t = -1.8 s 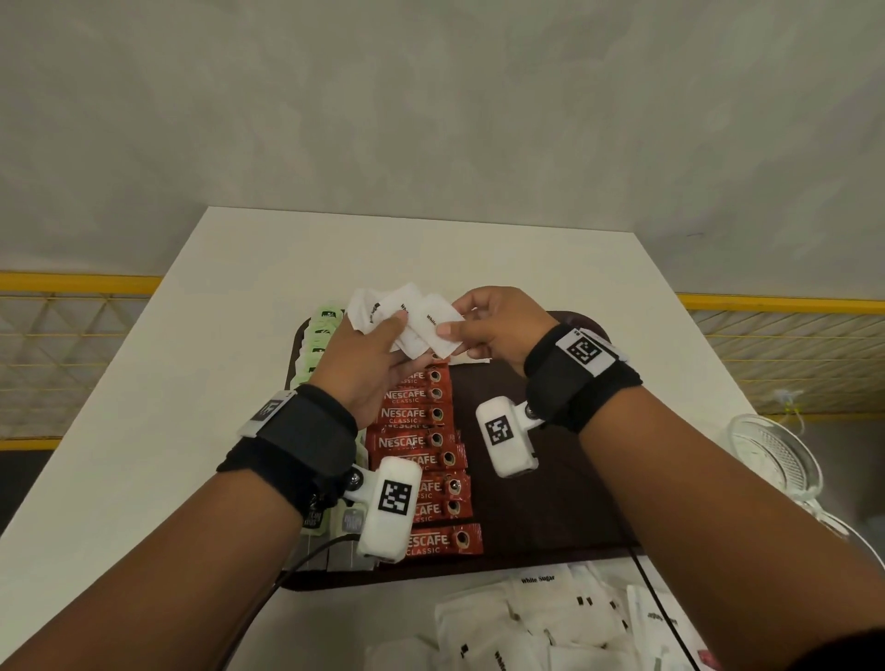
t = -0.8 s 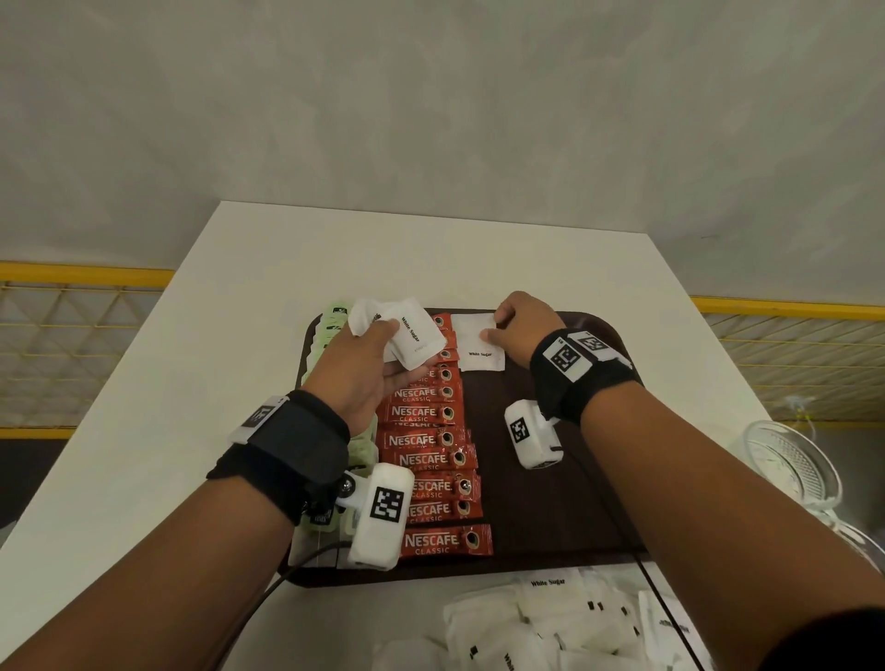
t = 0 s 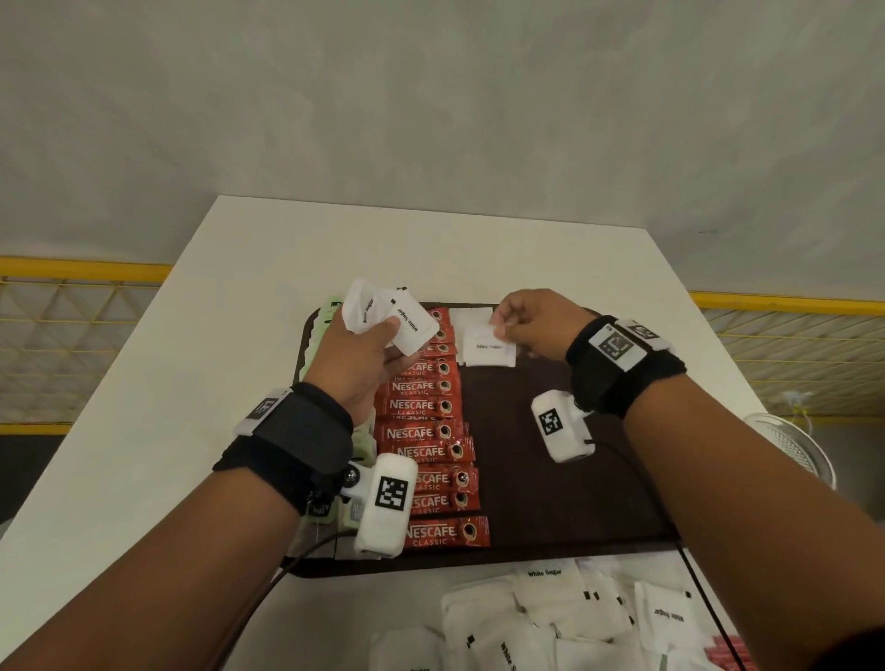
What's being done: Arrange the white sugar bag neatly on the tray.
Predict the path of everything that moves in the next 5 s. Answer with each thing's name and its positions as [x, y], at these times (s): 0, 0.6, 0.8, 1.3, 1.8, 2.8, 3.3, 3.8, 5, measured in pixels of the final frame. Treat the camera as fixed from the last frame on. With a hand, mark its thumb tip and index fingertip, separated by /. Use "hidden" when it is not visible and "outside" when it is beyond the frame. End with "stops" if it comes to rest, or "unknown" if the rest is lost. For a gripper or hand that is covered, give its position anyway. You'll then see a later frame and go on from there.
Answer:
bunch of white sugar packets: [389, 314] [392, 321] [401, 326] [404, 323] [422, 333] [397, 337] [420, 349] [420, 335] [415, 346]
white sugar packet: hidden hidden hidden [473, 318] [453, 344] [483, 361] [483, 374] hidden hidden
white sugar packet: hidden hidden hidden hidden hidden hidden hidden [452, 352] [483, 373]
left hand: [399, 321]/[393, 294] [400, 328]/[393, 300] [410, 335]/[403, 307] [409, 313]/[417, 308] [445, 348]/[448, 318] [407, 336]/[404, 323] [453, 364]/[443, 342] [440, 346]/[435, 330] [424, 353]/[417, 336]
right hand: [497, 330]/[494, 327] [485, 339]/[487, 339] [479, 322]/[493, 322] [478, 334]/[488, 323] [454, 333]/[465, 316] [491, 360]/[502, 368] [438, 339]/[453, 338] [452, 354]/[467, 333] [491, 361]/[509, 354]

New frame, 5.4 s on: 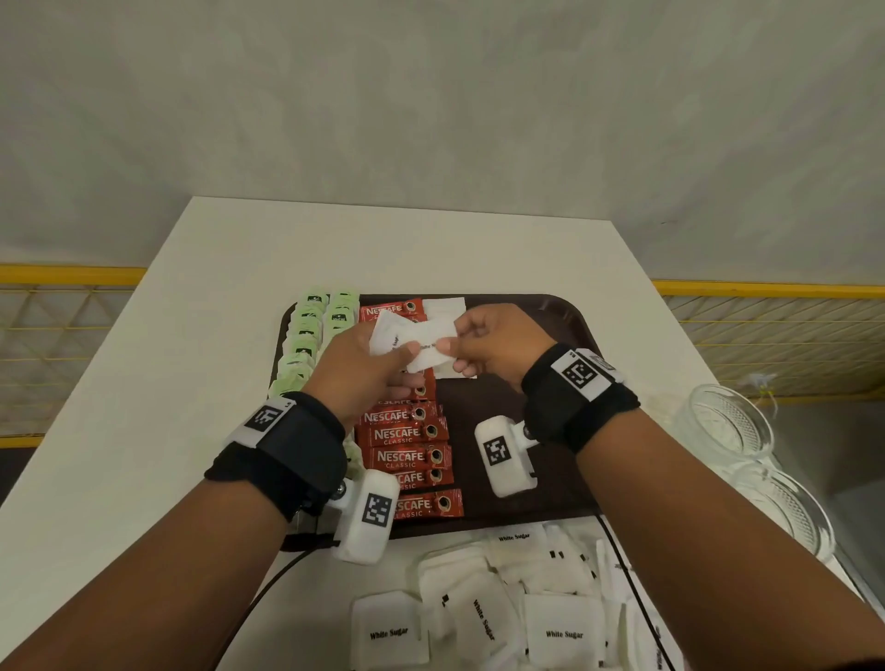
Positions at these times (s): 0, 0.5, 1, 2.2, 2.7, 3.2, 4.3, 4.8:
bunch of white sugar packets: [393, 335] [380, 345] [411, 363] hidden hidden hidden hidden hidden
white sugar packet: [431, 344] [459, 366] [460, 374] hidden hidden hidden hidden hidden
white sugar packet: hidden hidden [420, 355] [460, 381] [460, 381] [460, 381] hidden hidden
bunch of white sugar packets: hidden hidden hidden [502, 631] [527, 639] [527, 639] [432, 475] [368, 397]
left hand: [415, 342]/[410, 329] [378, 344]/[386, 335] [412, 363]/[418, 355] [441, 443]/[444, 451] [489, 633]/[455, 557] [488, 634]/[452, 563] [454, 474]/[442, 417] [385, 397]/[370, 363]
right hand: [439, 345]/[447, 340] [467, 367]/[479, 366] [432, 343]/[439, 346] [475, 405]/[497, 407] [554, 659]/[544, 578] [560, 648]/[558, 601] [455, 479]/[476, 440] [484, 407]/[497, 401]

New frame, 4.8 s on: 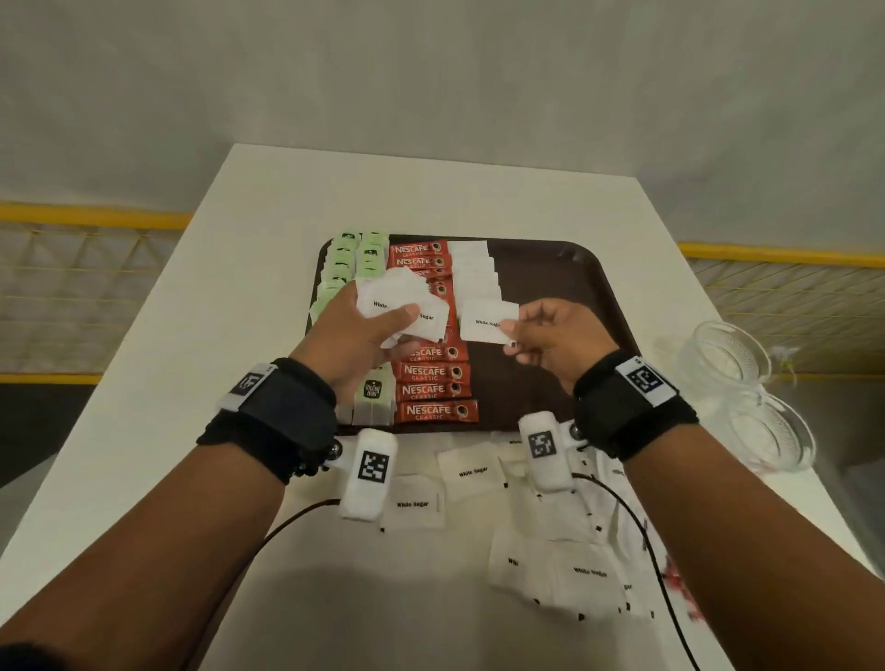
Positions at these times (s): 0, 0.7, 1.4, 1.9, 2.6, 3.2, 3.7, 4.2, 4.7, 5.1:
bunch of white sugar packets: [401, 303] [397, 293] [398, 294] [389, 300] [402, 299] [394, 306] [407, 312] [405, 309] [402, 315] [425, 334]
white sugar packet: hidden hidden [500, 304] [483, 322] [482, 329] hidden hidden hidden hidden hidden
white sugar packet: hidden hidden hidden hidden [478, 296] [488, 323] [485, 335] [485, 335] hidden hidden
white sugar packet: hidden hidden hidden hidden hidden hidden hidden [497, 314] [488, 336] [488, 343]
left hand: [416, 308]/[402, 281] [402, 299]/[398, 277] [408, 284]/[400, 271] [402, 309]/[390, 282] [410, 294]/[407, 277] [395, 299]/[397, 286] [417, 319]/[405, 295] [426, 315]/[415, 295] [420, 320]/[411, 297] [432, 333]/[428, 311]
right hand: [502, 327]/[514, 322] [489, 310]/[505, 313] [506, 306]/[514, 306] [488, 321]/[505, 324] [494, 303]/[498, 296] [504, 326]/[508, 324] [496, 301]/[508, 313] [511, 316]/[516, 313] [498, 334]/[508, 335] [492, 294]/[503, 312]

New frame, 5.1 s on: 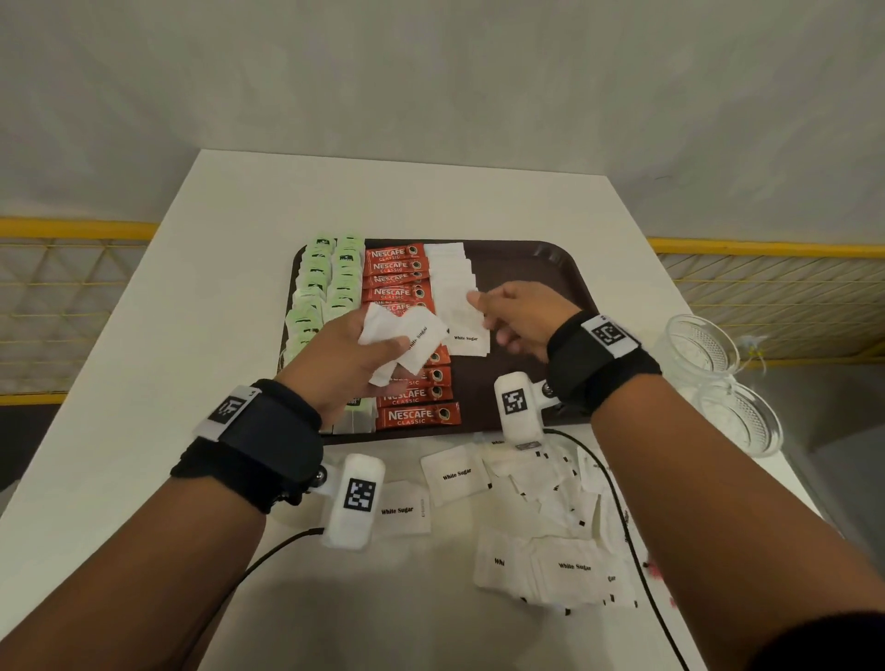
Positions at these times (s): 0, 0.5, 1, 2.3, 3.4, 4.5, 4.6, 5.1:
white sugar packet: hidden [477, 325] [468, 346] hidden hidden hidden hidden hidden
white sugar packet: hidden hidden hidden hidden [474, 368] [493, 386] stops
bunch of white sugar packets: hidden hidden [541, 494] [541, 494] [541, 494] [538, 463] [538, 469] [525, 450]
left hand: [410, 337]/[406, 315] [405, 327]/[407, 317] [387, 339]/[400, 325] [389, 356]/[402, 336] [398, 354]/[405, 348] [538, 495]/[531, 457] [538, 502]/[533, 466] [518, 444]/[519, 441]
right hand: [469, 295]/[481, 313] [494, 327]/[497, 325] [482, 343]/[489, 346] [481, 355]/[491, 354] [479, 362]/[494, 359] [543, 465]/[585, 485] [541, 460]/[590, 479] [549, 466]/[562, 453]

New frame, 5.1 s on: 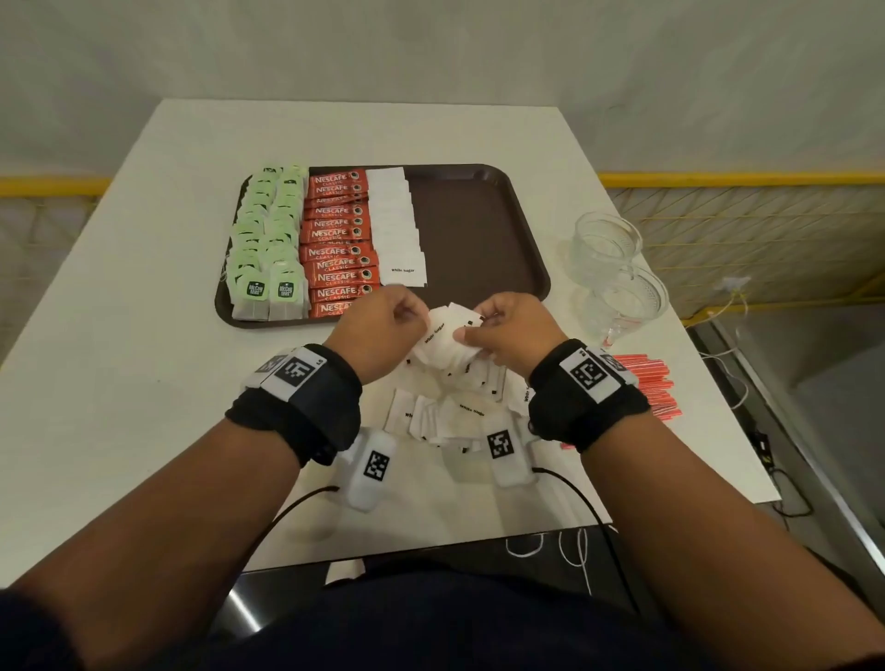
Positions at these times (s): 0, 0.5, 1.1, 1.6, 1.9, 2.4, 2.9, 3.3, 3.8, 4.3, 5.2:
bunch of white sugar packets: [449, 339] [421, 296] [358, 277] [320, 257] [323, 263] [332, 267] [327, 255] [326, 267] [336, 275] [339, 269] [359, 212]
white sugar packet: hidden hidden hidden [405, 256] [390, 272] [392, 272] [392, 272] hidden hidden hidden hidden
white sugar packet: hidden hidden hidden hidden hidden hidden [392, 236] [405, 284] [404, 285] hidden hidden
white sugar packet: hidden hidden hidden hidden hidden hidden hidden hidden hidden [405, 272] [409, 292]
left hand: [425, 315]/[427, 315] [417, 292]/[438, 284] [343, 275]/[345, 253] [307, 245]/[306, 227] [308, 250]/[310, 235] [321, 264]/[318, 240] [313, 246]/[310, 229] [313, 254]/[311, 240] [323, 271]/[319, 250] [326, 258]/[329, 241] [359, 207]/[353, 190]
right hand: [453, 334]/[469, 327] [432, 297]/[444, 295] [369, 268]/[382, 264] [417, 258]/[424, 255] [399, 274]/[416, 269] [377, 226]/[399, 235] [407, 241]/[417, 241] [416, 280]/[427, 279] [403, 258]/[423, 261] [419, 268]/[426, 267] [371, 209]/[391, 213]

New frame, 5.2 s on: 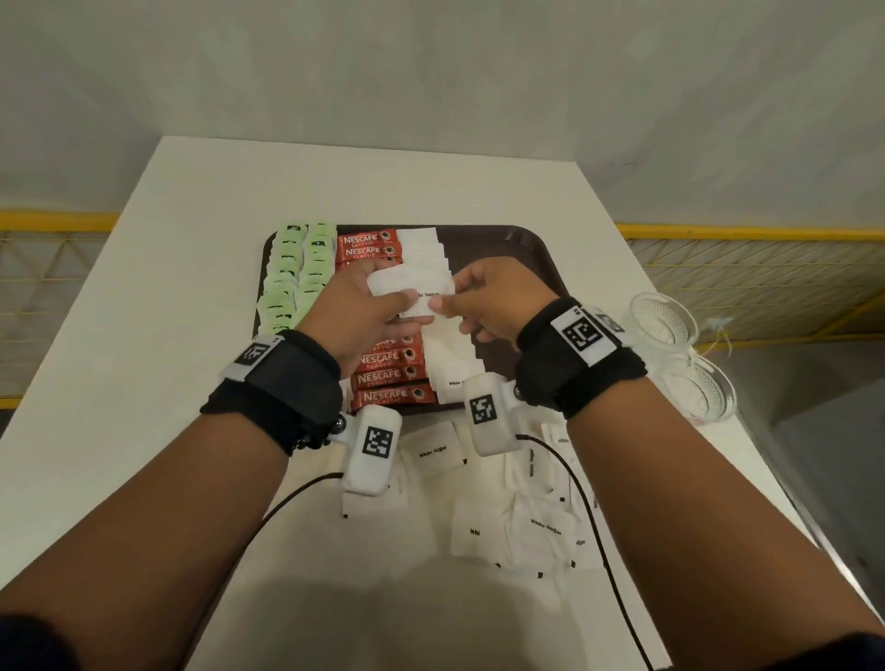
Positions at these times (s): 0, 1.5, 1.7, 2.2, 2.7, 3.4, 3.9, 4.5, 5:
bunch of white sugar packets: [402, 288] [410, 232] hidden hidden hidden hidden hidden hidden hidden
white sugar packet: [431, 284] hidden hidden [453, 230] stops
white sugar packet: hidden hidden [421, 216] [461, 244] [460, 243] [466, 252] stops
white sugar packet: [376, 495] [376, 495] [376, 495] [376, 495] [376, 495] [383, 476] [378, 477] [448, 488] [471, 502]
white sugar packet: [437, 448] [437, 448] [437, 448] [437, 448] [437, 448] [429, 451] [441, 459] [532, 520] [531, 520]
left hand: [416, 294]/[405, 270] [402, 236]/[396, 220] [410, 229]/[401, 214] [404, 227]/[411, 226] [410, 228]/[417, 226] [394, 480]/[382, 454] [387, 496]/[368, 465] [471, 508]/[460, 491] [498, 545]/[493, 484]
right hand: [431, 298]/[447, 299] [431, 210]/[438, 229] [430, 229]/[437, 227] [467, 240]/[475, 243] [467, 231]/[490, 240] [442, 459]/[418, 420] [448, 465]/[452, 443] [548, 537]/[533, 499] [537, 541]/[540, 510]

